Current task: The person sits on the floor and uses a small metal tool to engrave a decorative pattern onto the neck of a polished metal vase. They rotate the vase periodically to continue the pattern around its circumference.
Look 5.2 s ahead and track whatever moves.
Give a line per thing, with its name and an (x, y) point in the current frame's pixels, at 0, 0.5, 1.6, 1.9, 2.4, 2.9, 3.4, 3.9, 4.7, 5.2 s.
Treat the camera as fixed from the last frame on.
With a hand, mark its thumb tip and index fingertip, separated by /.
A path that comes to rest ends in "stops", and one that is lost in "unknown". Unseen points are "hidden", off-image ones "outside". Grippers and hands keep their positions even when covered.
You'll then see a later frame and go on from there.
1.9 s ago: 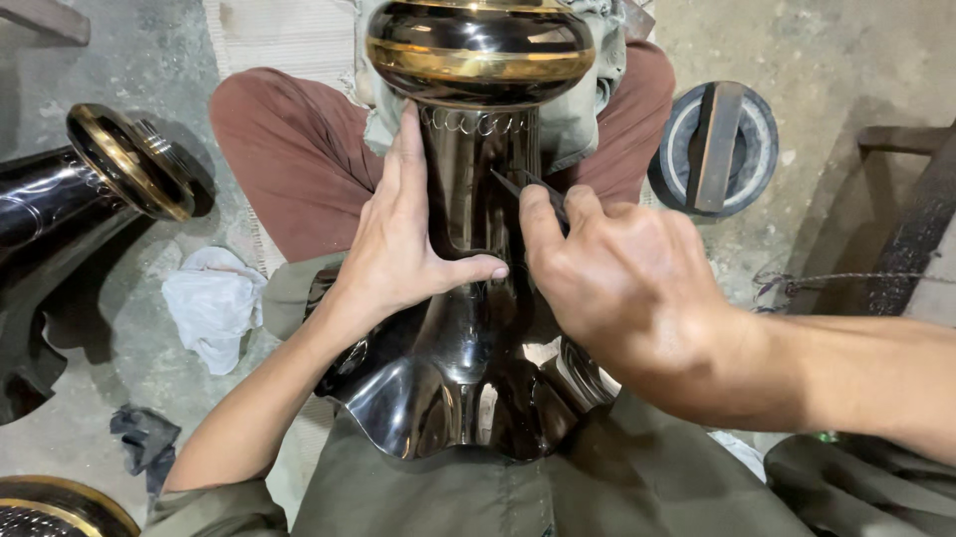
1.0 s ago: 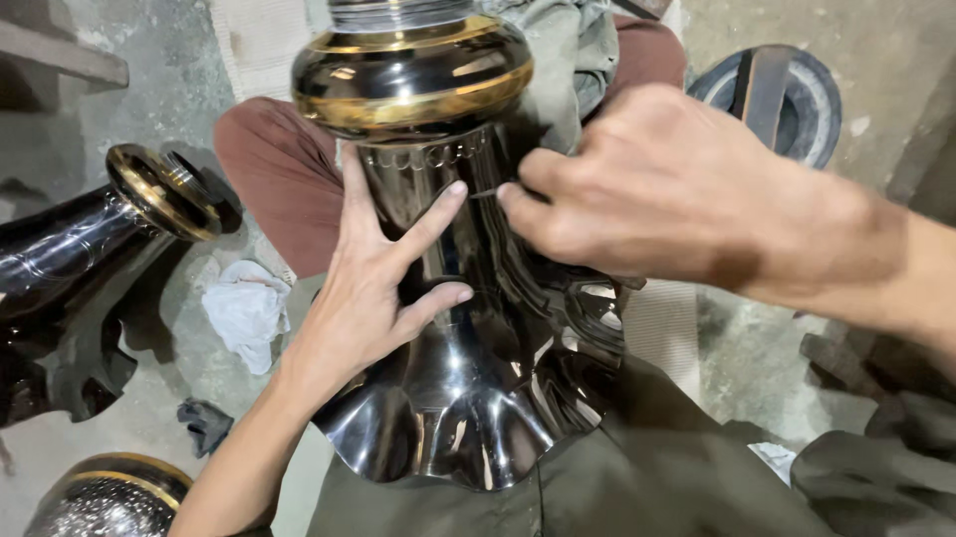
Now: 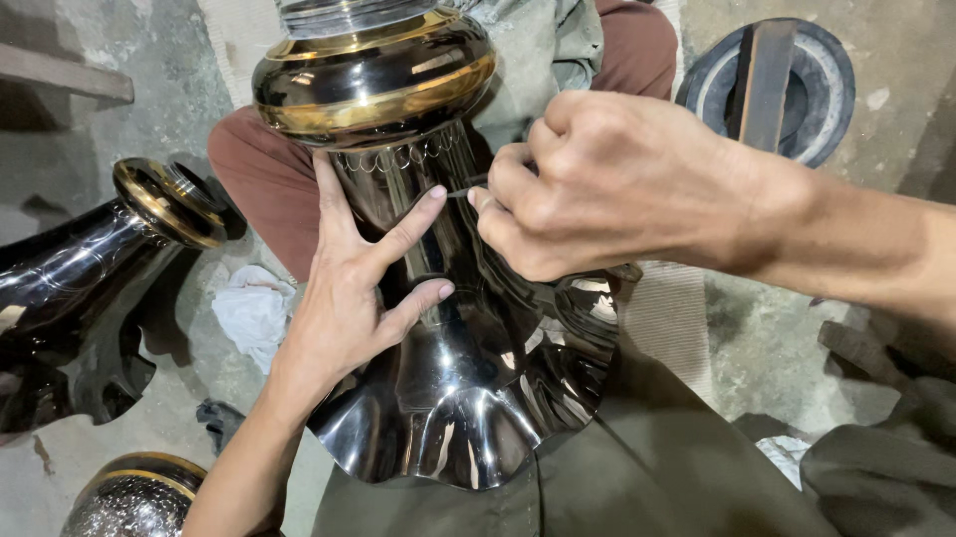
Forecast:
black and gold metal vase: (430, 268) (431, 263) (441, 243) (435, 240) (429, 269) (438, 268) stops
metal engraving divider: (469, 189) (657, 255) (371, 451) (263, 525) (460, 393) (555, 230) (550, 225) (550, 224) (466, 226) (541, 225)
left hand: (448, 286)/(444, 191) (344, 349)/(311, 257) (320, 227)/(343, 234) (357, 232)/(357, 218) (384, 237)/(350, 189) (467, 274)/(477, 215) (467, 274)/(479, 216) (469, 277)/(482, 219) (459, 314)/(475, 234) (479, 302)/(479, 214)
right hand: (518, 162)/(570, 178) (636, 314)/(626, 237) (395, 502)/(398, 494) (334, 500)/(340, 481) (449, 428)/(439, 384) (547, 254)/(560, 204) (545, 250)/(545, 195) (543, 251)/(543, 195) (497, 240)/(458, 222) (539, 244)/(536, 191)

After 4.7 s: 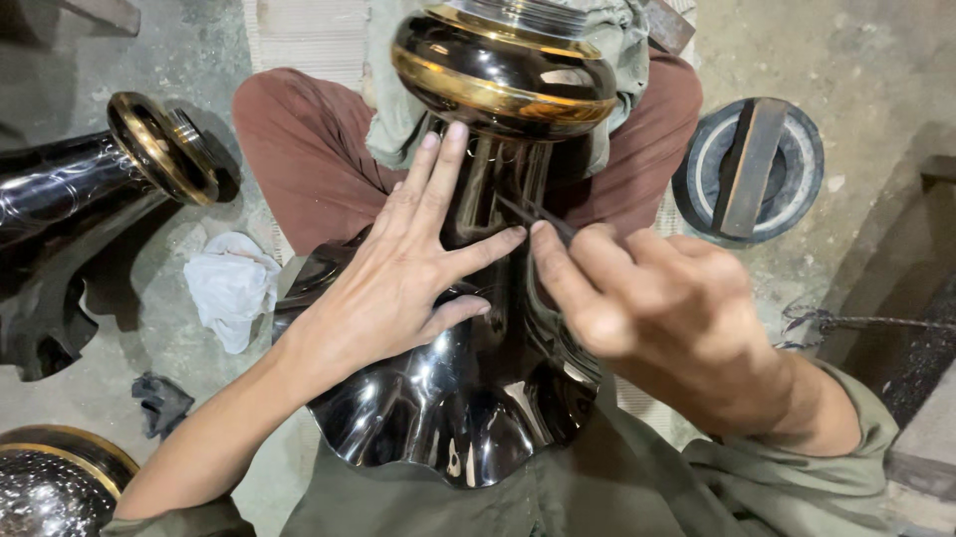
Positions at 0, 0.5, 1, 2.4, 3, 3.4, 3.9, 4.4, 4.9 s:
metal engraving divider: (544, 219) (594, 234) (592, 231) (587, 215) (535, 220) (527, 218) (532, 229) (555, 226) (548, 208)
left hand: (481, 311)/(521, 234) (502, 303)/(525, 216) (502, 293)/(526, 207) (496, 297)/(522, 214) (458, 281)/(413, 184) (463, 282)/(420, 184) (461, 279)/(417, 182) (453, 282)/(437, 151) (443, 288)/(406, 140)
right hand: (567, 237)/(542, 213) (586, 252)/(599, 201) (583, 255)/(596, 202) (580, 232)/(595, 197) (572, 253)/(552, 225) (563, 253)/(545, 230) (573, 282)/(553, 235) (582, 253)/(567, 208) (590, 220)/(554, 196)

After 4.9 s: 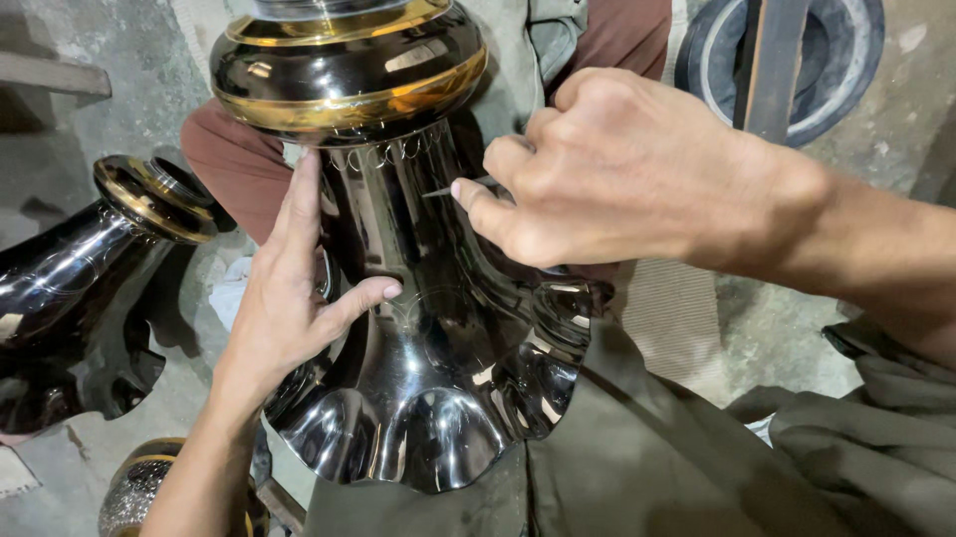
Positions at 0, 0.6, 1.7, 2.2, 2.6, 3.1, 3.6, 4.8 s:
black and gold metal vase: (406, 265) (405, 270) (363, 258) (401, 240) (395, 257) (405, 258) stops
metal engraving divider: (463, 188) (464, 188) (549, 461) (449, 455) (369, 450) (515, 186) (494, 195) (403, 186)
left hand: (399, 287)/(307, 147) (400, 287)/(299, 144) (188, 383)/(232, 344) (357, 216)/(347, 209) (317, 195)/(306, 177) (454, 257)/(443, 193) (459, 250)/(451, 176) (406, 278)/(396, 241)
right hand: (514, 189)/(468, 172) (522, 193)/(483, 170) (538, 417)/(552, 411) (337, 484)/(318, 462) (396, 450)/(377, 417) (511, 218)/(524, 141) (510, 224)/(480, 159) (506, 210)/(433, 178)

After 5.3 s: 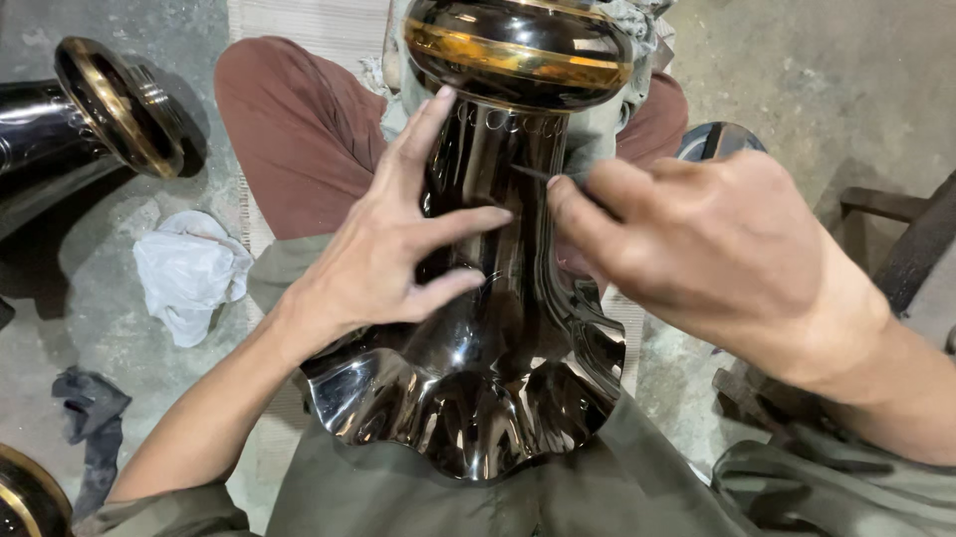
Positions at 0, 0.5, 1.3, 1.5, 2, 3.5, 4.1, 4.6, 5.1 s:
black and gold metal vase: (490, 242) (488, 245) (483, 239) (487, 236) (488, 236) (449, 263) (450, 248) (453, 244) (463, 204)
metal engraving divider: (553, 180) (610, 189) (546, 195) (540, 193) (534, 193) hidden (658, 295) (599, 366) (537, 473)
left hand: (481, 277)/(500, 220) (508, 285)/(538, 187) (483, 253)/(407, 98) (485, 249)/(417, 100) (490, 254)/(430, 104) (458, 274)/(489, 194) (313, 338)/(319, 273) (311, 449)/(338, 370) (208, 303)/(243, 304)
right hand: (595, 234)/(572, 178) (612, 215)/(609, 161) (620, 239)/(563, 184) (602, 238)/(564, 182) (593, 253)/(562, 187) (606, 208)/(632, 212) (615, 345)/(625, 290) (586, 368)/(606, 361) (574, 421)/(577, 421)

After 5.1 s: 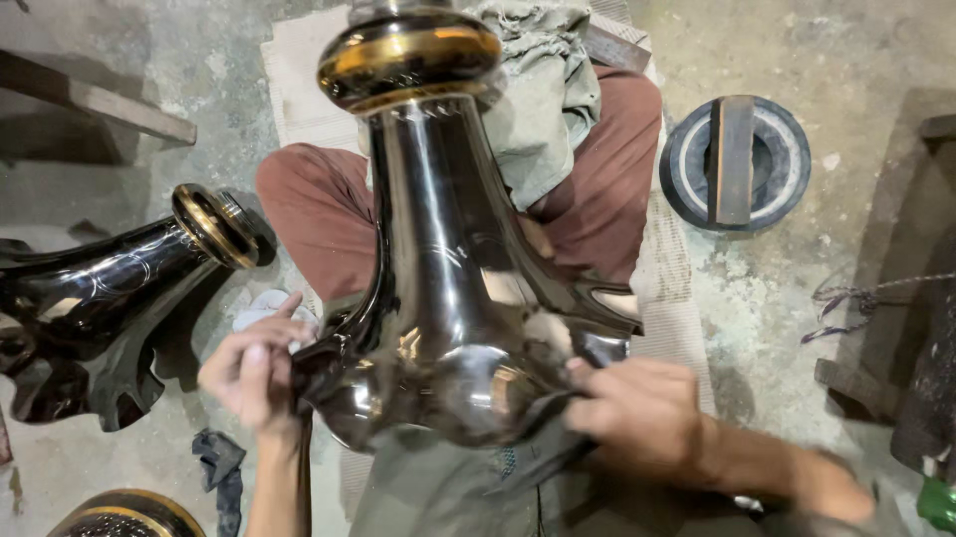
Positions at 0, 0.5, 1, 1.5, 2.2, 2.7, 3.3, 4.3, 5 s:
black and gold metal vase: (445, 231) (450, 241) (456, 251) (472, 246) (481, 254) (472, 265) (469, 253) (453, 262) (456, 267)
metal engraving divider: (545, 462) (414, 525) (487, 461) (718, 267) (719, 274) (710, 353) (717, 427) (675, 304) (571, 236)
left hand: (260, 344)/(291, 345) (293, 281)/(320, 281) (294, 287)/(327, 283) outside/(561, 482) (447, 433)/(474, 435) (355, 365)/(349, 326) (375, 356)/(368, 332) (368, 465)/(387, 338) (484, 277)/(495, 226)
right hand: (577, 409)/(579, 408) (455, 494)/(473, 481) (522, 459)/(529, 431) (660, 305)/(703, 292) (665, 327)/(706, 297) (653, 418)/(698, 350) (647, 393)/(699, 396) (651, 332)/(647, 304) (560, 252)/(575, 210)

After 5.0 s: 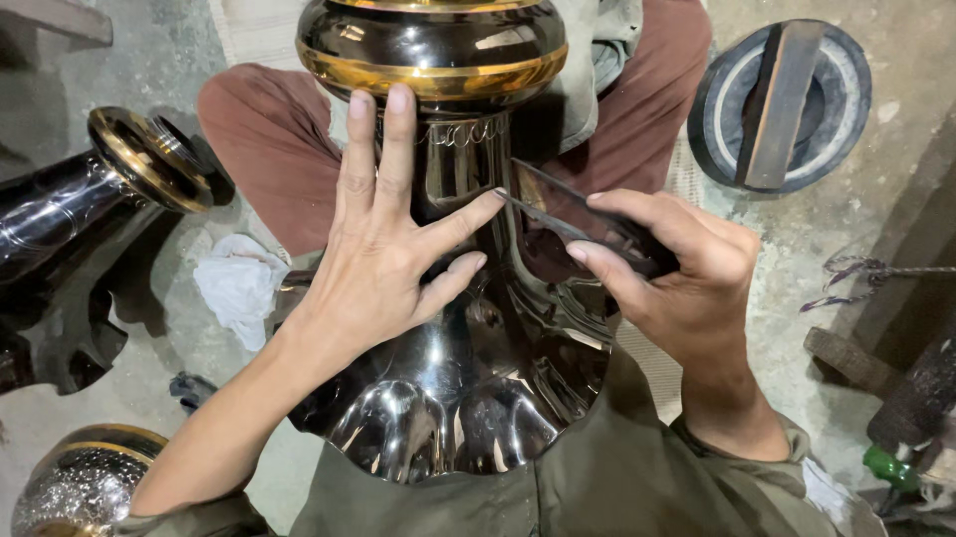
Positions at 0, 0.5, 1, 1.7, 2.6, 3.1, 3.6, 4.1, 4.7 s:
black and gold metal vase: (445, 246) (444, 249) (446, 248) (446, 245) (446, 245) (435, 234) (398, 277) (401, 275) (464, 222)
metal engraving divider: (590, 227) (572, 217) (569, 216) (554, 207) (542, 199) (492, 196) hidden hidden (483, 168)
left hand: (478, 258)/(495, 201) (479, 256)/(494, 200) (481, 258)/(496, 199) (480, 258)/(494, 198) (479, 257)/(492, 195) (455, 255)/(458, 177) (420, 249)/(411, 206) (426, 249)/(409, 196) (426, 258)/(375, 102)
right hand: (573, 243)/(599, 197) (564, 241)/(577, 191) (561, 243)/(573, 187) (548, 241)/(558, 171) (544, 228)/(542, 165) (500, 246)/(492, 212) (490, 194)/(492, 186) (502, 208)/(508, 198) (555, 188)/(519, 152)

